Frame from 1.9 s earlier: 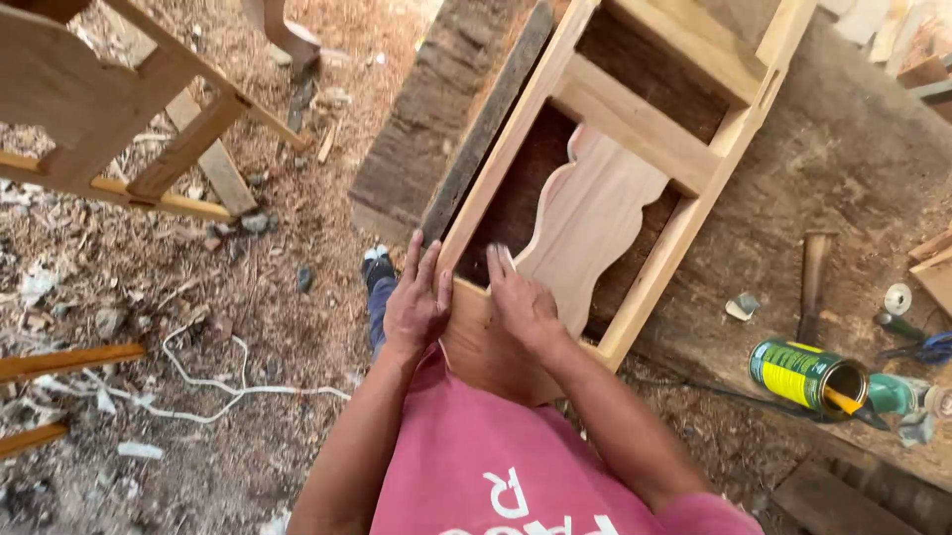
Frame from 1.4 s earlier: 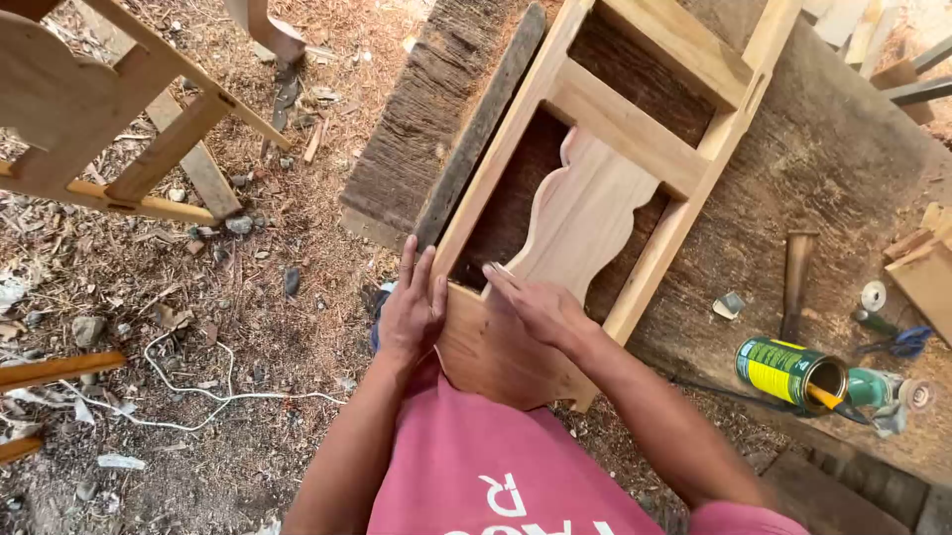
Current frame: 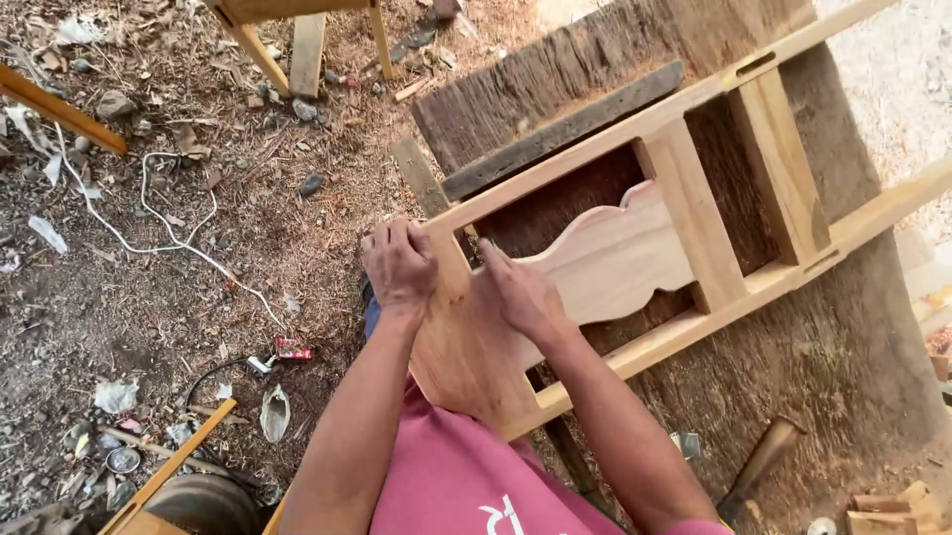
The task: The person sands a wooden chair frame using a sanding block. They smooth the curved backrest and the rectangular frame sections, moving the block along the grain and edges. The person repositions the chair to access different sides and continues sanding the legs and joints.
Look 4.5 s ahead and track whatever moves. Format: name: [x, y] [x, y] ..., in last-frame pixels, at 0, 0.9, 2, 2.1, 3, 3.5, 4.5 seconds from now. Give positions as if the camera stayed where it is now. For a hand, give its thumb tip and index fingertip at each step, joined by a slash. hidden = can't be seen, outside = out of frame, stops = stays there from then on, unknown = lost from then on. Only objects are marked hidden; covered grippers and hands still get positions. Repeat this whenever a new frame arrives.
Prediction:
small folded sandpaper piece: [486, 245] [506, 258] [518, 247] [521, 249] [525, 237] [533, 251] [532, 245]
right hand: [505, 288]/[484, 242] [530, 308]/[505, 253] [542, 298]/[517, 248] [542, 301]/[520, 250] [540, 281]/[523, 235] [548, 292]/[531, 244] [544, 292]/[527, 243]

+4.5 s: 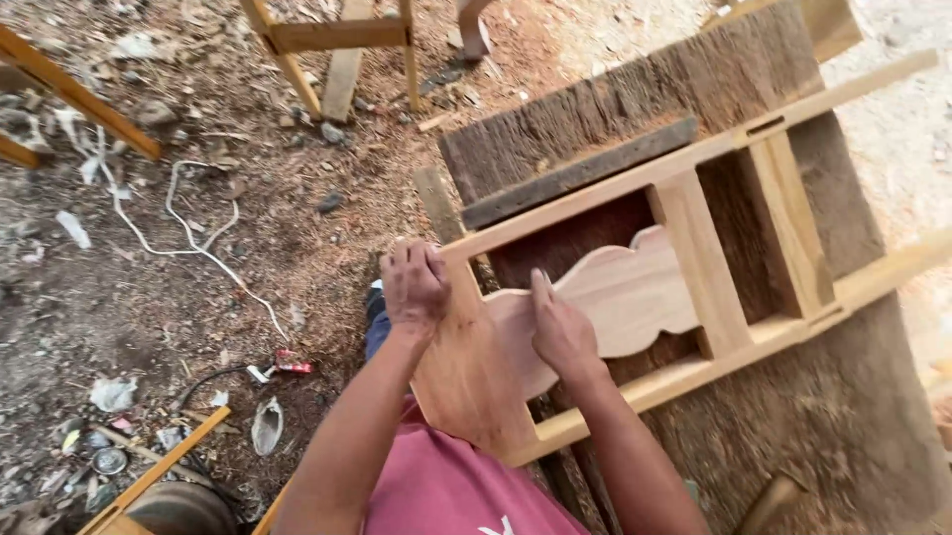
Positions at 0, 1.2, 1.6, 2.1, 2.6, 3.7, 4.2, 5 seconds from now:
small folded sandpaper piece: [543, 279] [529, 273] [531, 273] [529, 288] [527, 301] [543, 280] [527, 287] [530, 290]
left hand: [432, 249]/[427, 259] [431, 246]/[431, 254] [430, 248]/[429, 256] [436, 247]/[422, 260] [445, 257]/[427, 281] [432, 268]/[418, 277] stops
right hand: [551, 326]/[538, 277] [538, 319]/[523, 268] [538, 320]/[524, 274] [531, 302]/[521, 301] [500, 309]/[495, 312] [513, 319]/[543, 273] [492, 329]/[531, 273] [498, 331]/[533, 271]

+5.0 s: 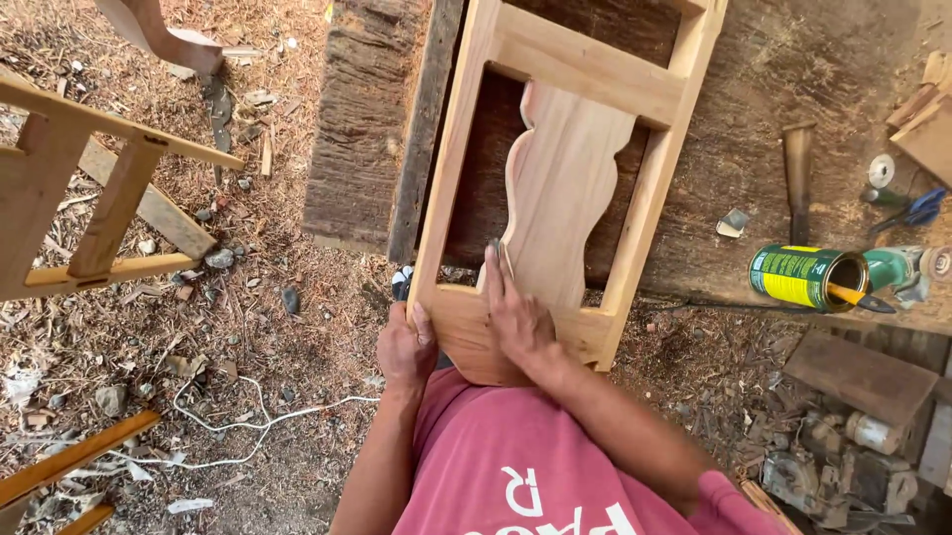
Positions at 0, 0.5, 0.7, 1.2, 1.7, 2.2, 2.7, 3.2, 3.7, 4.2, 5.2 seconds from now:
small folded sandpaper piece: [500, 253] [501, 242] [500, 228] [491, 262] [498, 237] [501, 214] [499, 217] [492, 256] [613, 266] [524, 227] [488, 237]
left hand: [421, 307]/[417, 315] [419, 307]/[416, 316] [419, 305]/[417, 313] [421, 307]/[419, 315] [420, 307]/[418, 314] [419, 304]/[416, 310] [420, 304]/[418, 310] [419, 303]/[411, 301] [516, 262]/[522, 220] [508, 323]/[484, 283] [450, 300]/[406, 279]
right hand: [513, 303]/[487, 241] [517, 296]/[493, 235] [517, 280]/[495, 224] [508, 307]/[480, 252] [510, 294]/[490, 232] [506, 266]/[493, 214] [509, 279]/[494, 217] [516, 306]/[489, 244] [623, 311]/[619, 240] [567, 280]/[520, 227] [507, 284]/[474, 239]

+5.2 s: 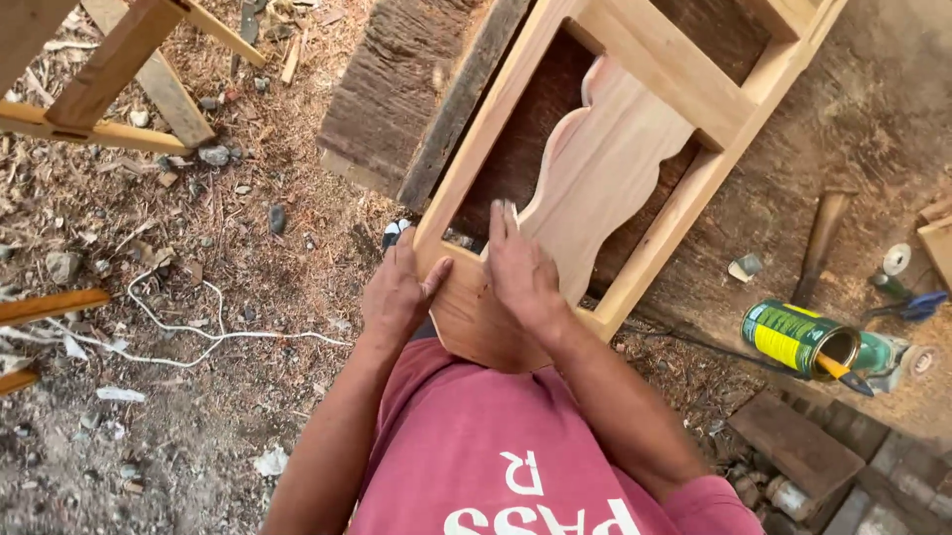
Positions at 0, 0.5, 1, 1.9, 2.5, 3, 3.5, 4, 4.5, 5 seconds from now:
wooden chair back frame with curved splat: [654, 77] [653, 77] [653, 78] [655, 78] [660, 83] [660, 79] [667, 80] [688, 94] [689, 93] [630, 71]
small folded sandpaper piece: [509, 213] [501, 242] [494, 224] [514, 261] [507, 227] [522, 195] [521, 210] [597, 304] [528, 217] [537, 195]
left hand: [450, 266]/[410, 232] [447, 264]/[411, 235] [446, 261]/[411, 231] [447, 258]/[415, 231] [449, 258]/[417, 230] [448, 258]/[418, 228] [453, 265]/[419, 227] [602, 321]/[584, 281] [542, 234]/[527, 216] [544, 225]/[539, 197]
right hand: [513, 266]/[493, 209] [503, 296]/[487, 235] [498, 273]/[483, 218] [512, 307]/[493, 252] [507, 284]/[502, 218] [516, 255]/[513, 190] [516, 273]/[507, 211] [597, 293]/[576, 280] [710, 119]/[699, 94] [679, 88]/[684, 62]

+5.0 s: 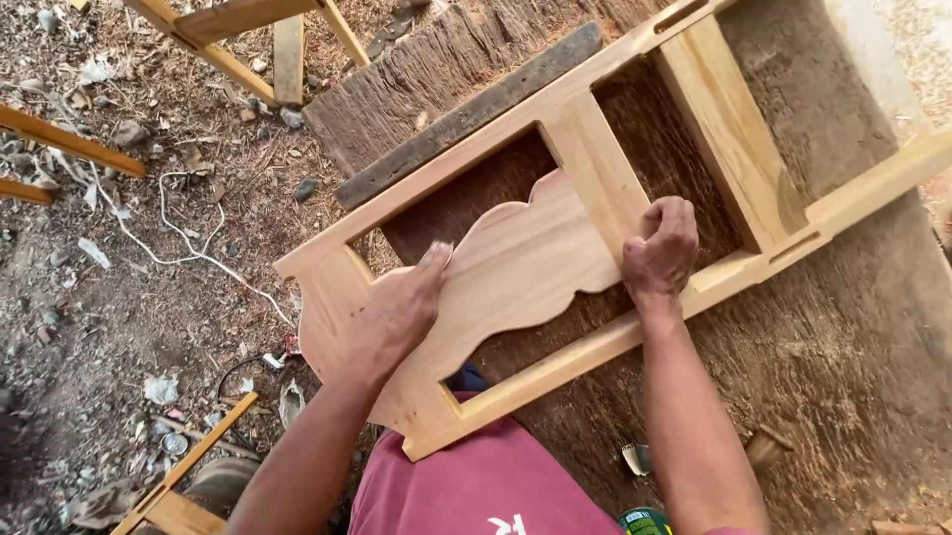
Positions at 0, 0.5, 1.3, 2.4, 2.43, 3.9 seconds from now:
small folded sandpaper piece: [442, 251] [433, 257] [422, 262] [528, 202] stops
left hand: [432, 280]/[445, 256] [435, 281]/[441, 253] [425, 293]/[427, 259] [530, 205]/[523, 198] [529, 208]/[523, 198] [540, 220]/[529, 197]

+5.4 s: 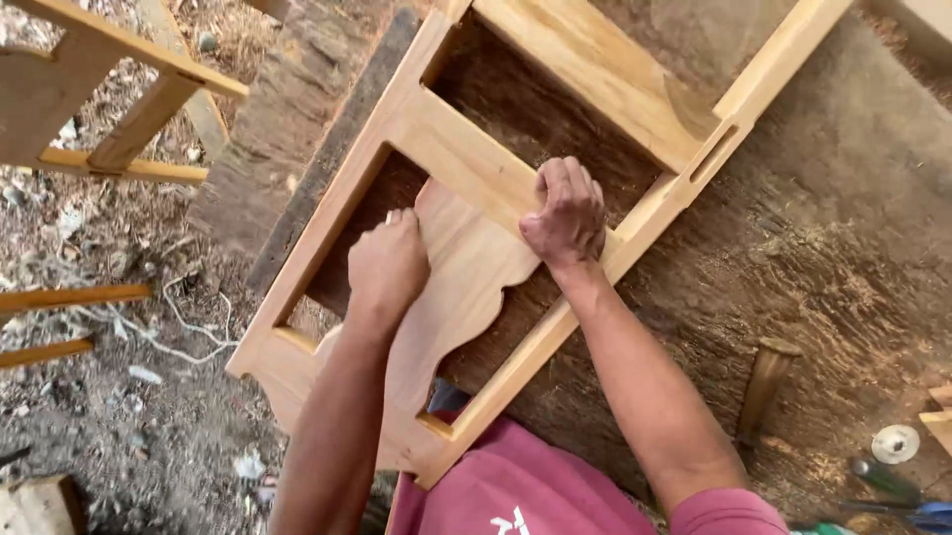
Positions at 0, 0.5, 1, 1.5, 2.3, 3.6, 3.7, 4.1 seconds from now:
left hand: [405, 242]/[406, 220] [412, 264]/[409, 226] [408, 237]/[417, 222] [413, 273]/[399, 216] [411, 246]/[398, 201] [393, 262]/[401, 222] [392, 251]/[405, 216] [388, 259]/[402, 223]

